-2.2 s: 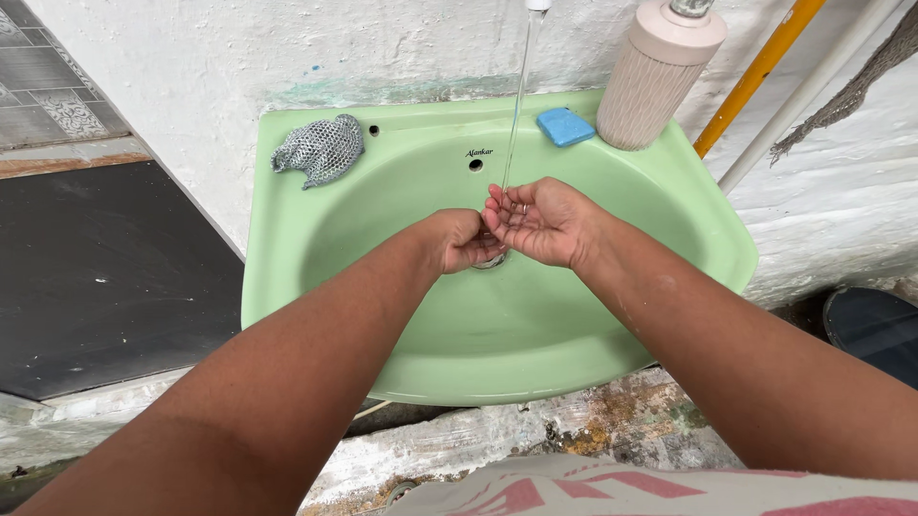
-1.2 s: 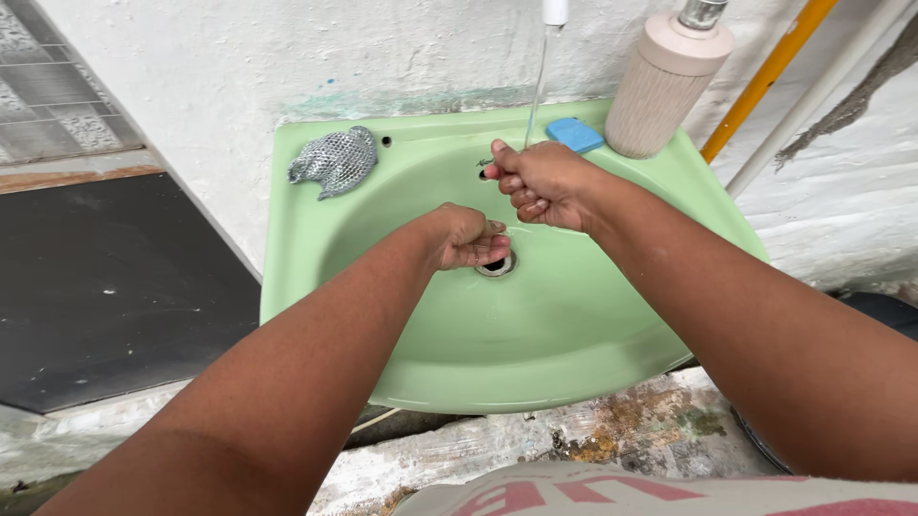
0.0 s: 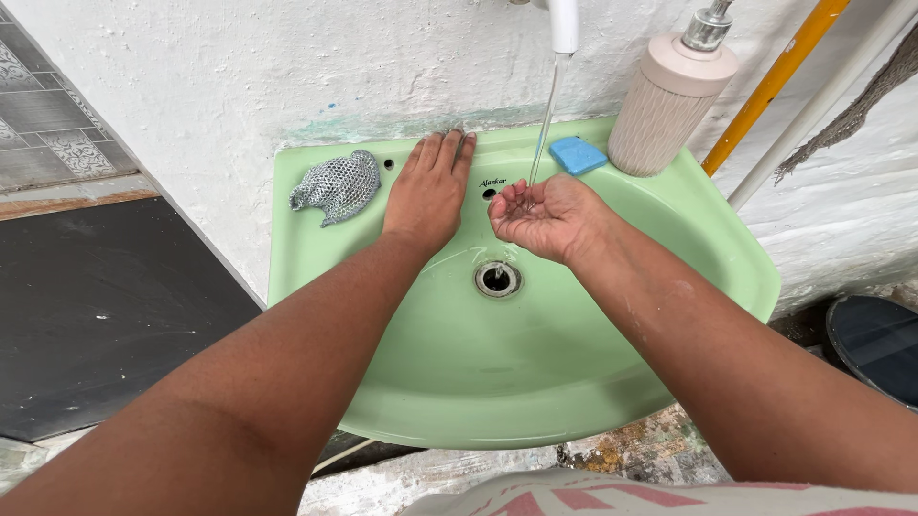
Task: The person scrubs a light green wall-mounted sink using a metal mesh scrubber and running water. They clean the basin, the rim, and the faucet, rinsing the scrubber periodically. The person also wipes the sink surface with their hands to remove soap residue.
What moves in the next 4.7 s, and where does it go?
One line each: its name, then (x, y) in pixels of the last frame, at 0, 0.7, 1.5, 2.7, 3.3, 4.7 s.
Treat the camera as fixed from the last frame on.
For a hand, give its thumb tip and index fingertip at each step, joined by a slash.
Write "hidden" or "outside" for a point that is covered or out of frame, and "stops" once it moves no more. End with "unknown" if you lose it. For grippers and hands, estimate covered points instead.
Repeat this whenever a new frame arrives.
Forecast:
left hand: (448, 187)/(466, 132) (464, 185)/(459, 138) (501, 162)/(505, 173) (478, 161)/(499, 161) (506, 193)/(531, 184) (511, 207)/(526, 204)
right hand: (525, 196)/(518, 188) (493, 165)/(496, 129) (547, 201)/(536, 188) (552, 182)/(529, 173) (541, 201)/(532, 183) (550, 214)/(543, 200)

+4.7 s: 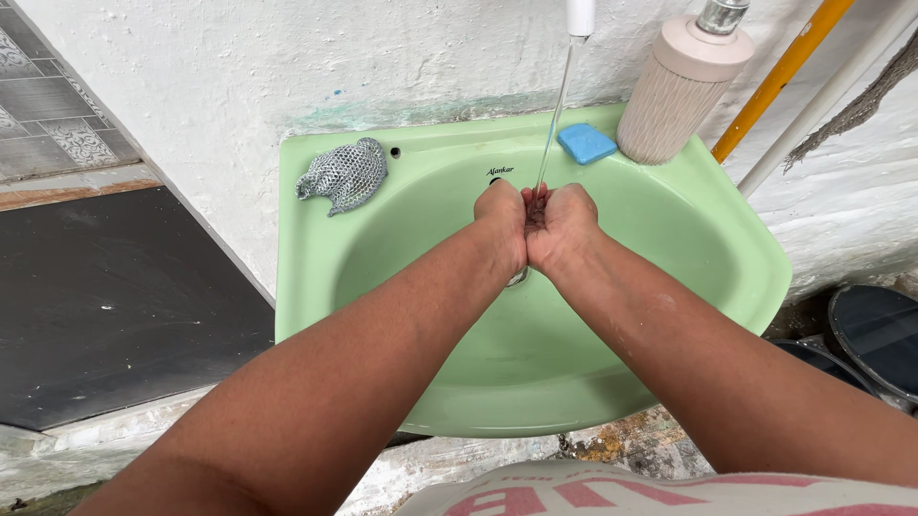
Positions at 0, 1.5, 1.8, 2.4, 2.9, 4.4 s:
left hand: (510, 196)/(526, 194) (591, 105)/(616, 107) (510, 170)/(528, 160) (516, 165)/(536, 155) (528, 165)/(548, 159) (478, 173)/(525, 171)
right hand: (550, 203)/(543, 190) (635, 115)/(624, 104) (551, 168)/(542, 154) (547, 166)/(543, 152) (554, 168)/(551, 156) (527, 182)/(523, 170)

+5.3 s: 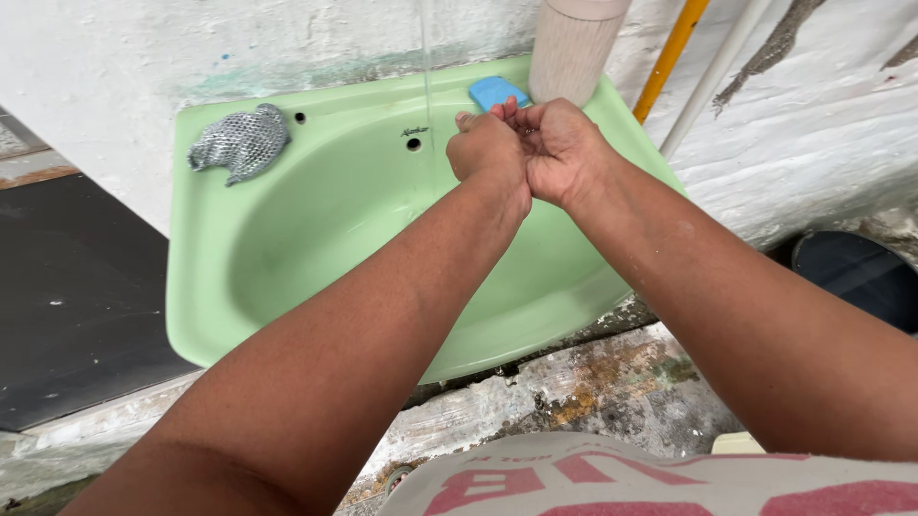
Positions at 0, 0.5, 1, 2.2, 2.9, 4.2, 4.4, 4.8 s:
silver metal mesh scrubber: (242, 140) (242, 140) (242, 140) (242, 140) (242, 140) (422, 192) (412, 185) (398, 196)
left hand: (461, 116)/(505, 114) (586, 221)/(580, 246) (369, 318)/(375, 308) (408, 150)/(427, 141) (397, 135)/(397, 131) (409, 165)/(400, 166) (384, 151)/(382, 153) (371, 157)/(381, 148)
right hand: (514, 118)/(507, 108) (583, 173)/(577, 209) (336, 274)/(347, 290) (446, 139)/(427, 128) (433, 148)/(420, 141) (447, 146)/(436, 150) (443, 139)/(428, 144) (448, 151)/(431, 151)

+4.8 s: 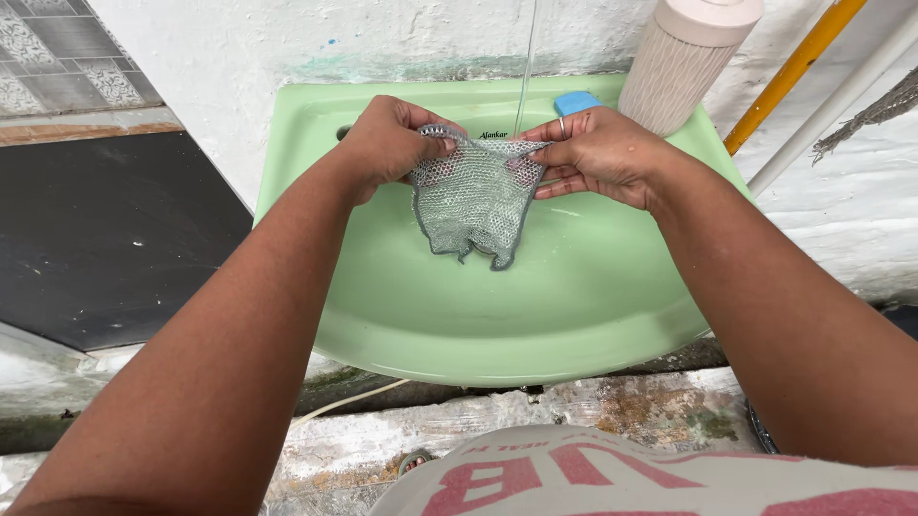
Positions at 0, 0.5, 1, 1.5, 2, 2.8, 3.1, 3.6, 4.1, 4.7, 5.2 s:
silver metal mesh scrubber: (475, 193) (497, 198) (496, 192) (504, 170) (509, 165) (493, 185) (513, 154) (515, 146) (508, 176) (501, 155) (495, 172)
left hand: (453, 150)/(463, 143) (489, 165)/(492, 144) (504, 138)/(501, 120) (504, 170)/(505, 149) (499, 149)/(503, 137) (460, 123)/(505, 149) (452, 127)/(499, 150) (455, 134)/(499, 156) (500, 136)/(526, 139) (480, 131)/(492, 153) (477, 147)/(484, 157)
right hand: (529, 156)/(512, 153) (530, 158)/(531, 151) (518, 147)/(517, 142) (554, 164)/(541, 164) (527, 154)/(514, 156) (495, 136)/(470, 145) (521, 126)/(501, 133) (529, 93)/(506, 123) (506, 126)/(504, 142) (500, 136)/(502, 134) (516, 157)/(507, 146)

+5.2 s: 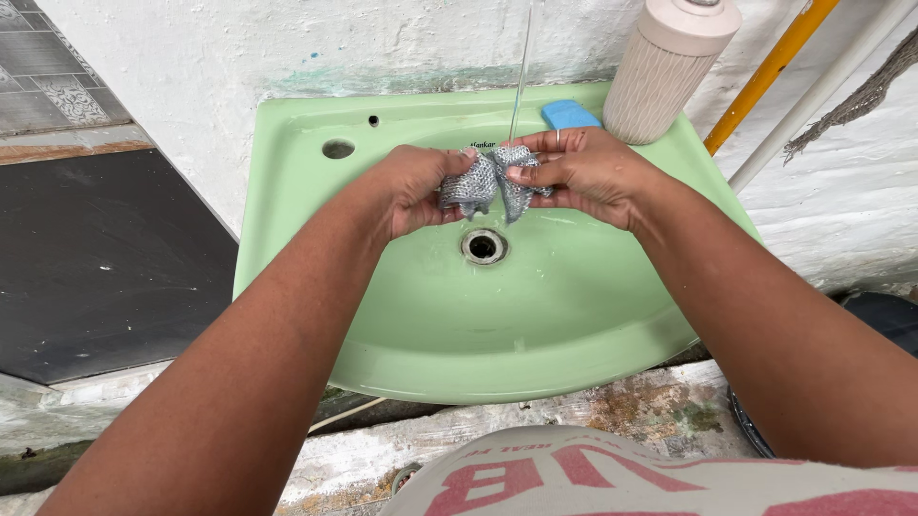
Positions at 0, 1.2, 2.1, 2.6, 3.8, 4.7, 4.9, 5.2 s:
silver metal mesh scrubber: (491, 182) (529, 137) (504, 87) (494, 104) (529, 187) (508, 177) (528, 155) (523, 212)
left hand: (469, 156)/(476, 166) outside outside outside (474, 117)/(509, 139) (504, 164)/(538, 191) (481, 166)/(516, 178) (460, 199)/(467, 211)
right hand: (511, 167)/(501, 155) (515, 67)/(515, 112) (501, 45)/(480, 50) (494, 78)/(467, 78) (525, 130)/(522, 161) (484, 130)/(482, 149) (511, 153)/(493, 160) (514, 219)/(505, 214)

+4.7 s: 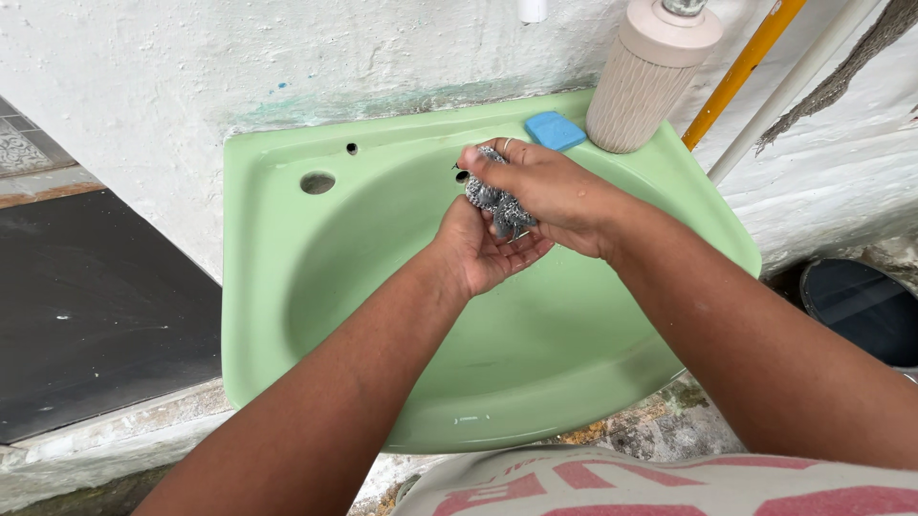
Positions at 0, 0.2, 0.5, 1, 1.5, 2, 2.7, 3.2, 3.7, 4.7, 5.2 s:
silver metal mesh scrubber: (501, 201) (518, 174) (515, 230) (549, 277) (559, 253) (543, 244) (519, 231) (621, 248) (389, 359) (401, 371) (560, 297)
left hand: (490, 181)/(527, 206) (467, 185)/(504, 195) (449, 222)/(455, 232) (406, 322)/(382, 292) (355, 306)/(342, 268) (296, 269)/(295, 216) (351, 320)/(318, 233) (336, 307)/(318, 231) (295, 256)/(284, 213) (310, 272)/(308, 236) (358, 274)/(346, 234)
right hand: (471, 153)/(470, 172) (501, 174)/(481, 181) (506, 239)/(496, 233) (548, 306)/(545, 280) (536, 295)/(549, 286) (359, 360)/(356, 357) (490, 290)/(520, 249) (620, 274)/(616, 249) (344, 362)/(352, 341) (392, 397)/(433, 392) (548, 306)/(537, 271)

